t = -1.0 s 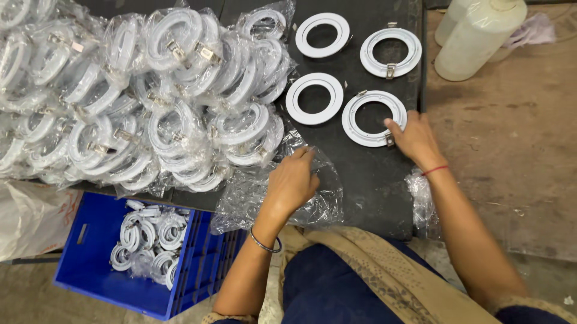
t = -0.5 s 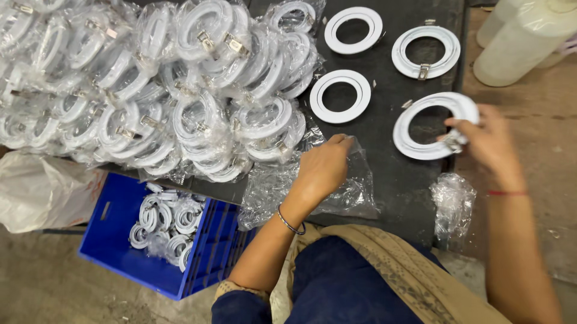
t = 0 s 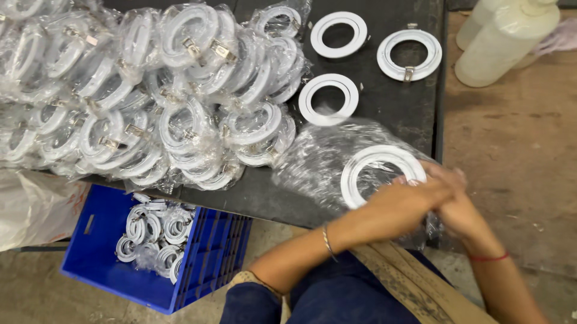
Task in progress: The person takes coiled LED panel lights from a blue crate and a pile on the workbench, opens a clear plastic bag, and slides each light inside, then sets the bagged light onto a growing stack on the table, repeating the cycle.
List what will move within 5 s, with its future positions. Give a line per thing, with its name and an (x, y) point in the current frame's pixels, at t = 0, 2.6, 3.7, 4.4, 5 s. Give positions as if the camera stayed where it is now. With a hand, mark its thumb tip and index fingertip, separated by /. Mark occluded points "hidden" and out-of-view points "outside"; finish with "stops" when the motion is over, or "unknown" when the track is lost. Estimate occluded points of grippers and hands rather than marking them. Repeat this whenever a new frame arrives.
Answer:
white ring LED panel light: (383, 178) hidden (374, 203) (377, 205) (368, 199)
clear plastic bag: (347, 167) hidden (373, 197) (380, 191) (370, 196)
right hand: (412, 183)/(407, 166) (387, 159)/(395, 152) (375, 200)/(367, 188) (377, 198)/(370, 171) (382, 187)/(363, 175)

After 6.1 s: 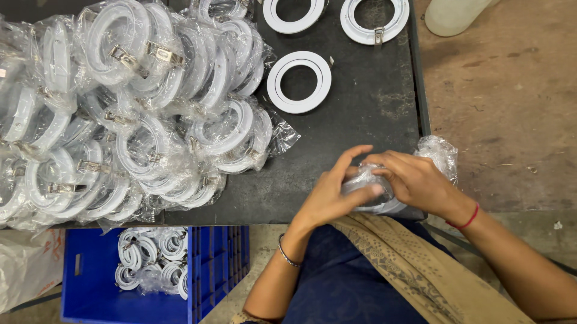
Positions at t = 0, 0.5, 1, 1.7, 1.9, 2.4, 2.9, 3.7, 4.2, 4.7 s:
white ring LED panel light: (374, 189) (376, 191) (367, 195) (368, 195) (369, 197) (365, 192) (368, 181) (108, 122) (113, 122) (123, 116)
clear plastic bag: (374, 186) (375, 187) (366, 191) (368, 191) (370, 193) (364, 189) (366, 178) (109, 121) (114, 121) (125, 115)
left hand: (375, 189)/(367, 148) (363, 179)/(368, 159) (358, 176)/(367, 155) (368, 181)/(369, 157) (365, 177)/(370, 158) (356, 170)/(361, 150) (346, 173)/(354, 169) (131, 158)/(107, 136) (153, 125)/(108, 106) (161, 115)/(127, 91)
right hand: (379, 174)/(369, 159) (375, 170)/(373, 166) (375, 192)/(370, 174) (382, 170)/(369, 168) (385, 172)/(370, 170) (374, 179)/(371, 167) (372, 157)/(380, 145) (335, 166)/(327, 152) (323, 173)/(316, 163) (291, 181)/(285, 172)

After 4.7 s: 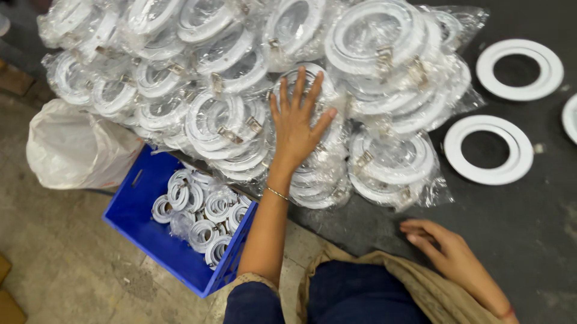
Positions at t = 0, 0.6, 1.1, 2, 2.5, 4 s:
short stack of bagged ring lights: (393, 165) (393, 165) (391, 162) (399, 139) (409, 149) (409, 149)
left hand: (335, 113)/(320, 76) (366, 94)/(342, 37) (396, 86)/(381, 35) (403, 53)/(377, 16) (396, 75)/(364, 19) outside
right hand: (413, 239)/(406, 225) (402, 228)/(440, 181) (373, 197)/(390, 165) (378, 171)/(400, 133) (447, 177)/(470, 156) (294, 304)/(287, 295)

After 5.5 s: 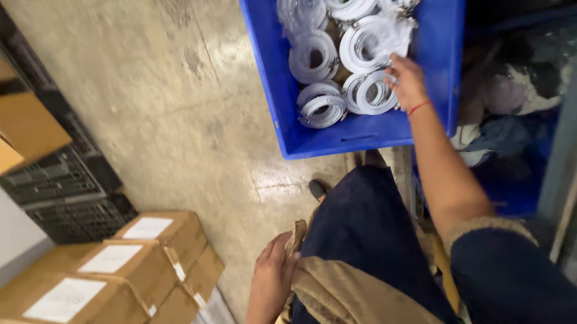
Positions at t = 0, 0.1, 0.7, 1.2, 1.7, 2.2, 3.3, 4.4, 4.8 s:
clear plastic bag: (388, 38) (379, 50) (301, 262) outside outside outside outside outside outside
left hand: (297, 254)/(288, 233) (296, 250)/(287, 227) (280, 193)/(282, 185) (330, 286)/(335, 283) outside outside outside outside outside
right hand: (391, 52)/(388, 50) (385, 68)/(380, 65) (354, 278)/(344, 254) outside/(358, 304) outside outside outside outside outside

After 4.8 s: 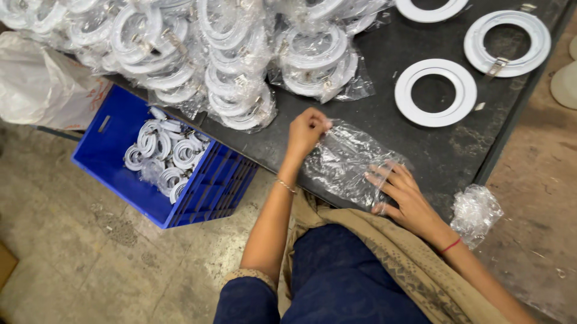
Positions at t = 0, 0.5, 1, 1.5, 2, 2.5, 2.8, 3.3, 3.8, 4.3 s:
white ring LED panel light: (435, 93) (435, 93) (435, 93) (435, 93) (435, 93) (440, 96) (452, 186) (404, 187) (409, 171) (413, 160)
clear plastic bag: (353, 165) (369, 154) (363, 150) (350, 157) (353, 159) (345, 150) (346, 149) (347, 143) (385, 136) (402, 143)
left hand: (331, 124)/(325, 123) (337, 118)/(333, 119) (322, 128)/(316, 135) (311, 131)/(299, 133) (359, 151)/(343, 120) (379, 161)/(376, 138) (380, 156)/(377, 139) (403, 176)/(405, 152) (407, 181)/(416, 158) (424, 191)/(440, 167)
right hand: (372, 210)/(368, 175) (345, 176)/(347, 128) (339, 184)/(344, 129) (364, 202)/(379, 150) (421, 167)/(421, 152) (457, 123)/(454, 108) (496, 183)/(472, 178) (438, 189)/(417, 185) (438, 184)/(422, 173) (436, 180)/(427, 163)

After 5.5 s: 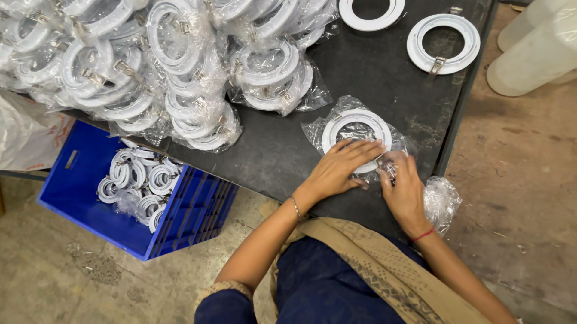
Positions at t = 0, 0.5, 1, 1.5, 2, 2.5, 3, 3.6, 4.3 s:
white ring LED panel light: (356, 140) (363, 137) (361, 192) (368, 197) (364, 199) (364, 201) (363, 207) (375, 214) (372, 209)
clear plastic bag: (356, 141) (362, 139) (359, 181) (367, 187) (366, 188) (362, 192) (363, 203) (374, 208) (371, 205)
left hand: (363, 189)/(383, 147) (377, 169)/(391, 161) (351, 161)/(346, 158) (372, 208)/(369, 167) (367, 201)/(368, 175) (372, 203)/(366, 172) (371, 209)/(348, 191) (374, 204)/(366, 199) (372, 203)/(370, 182)
right hand: (381, 171)/(387, 154) (433, 176)/(433, 167) (391, 177)/(388, 153) (383, 164)/(388, 158) (407, 169)/(396, 159) (381, 200)/(377, 172) (374, 209)/(362, 186) (376, 197)/(365, 190) (376, 192)/(371, 188)

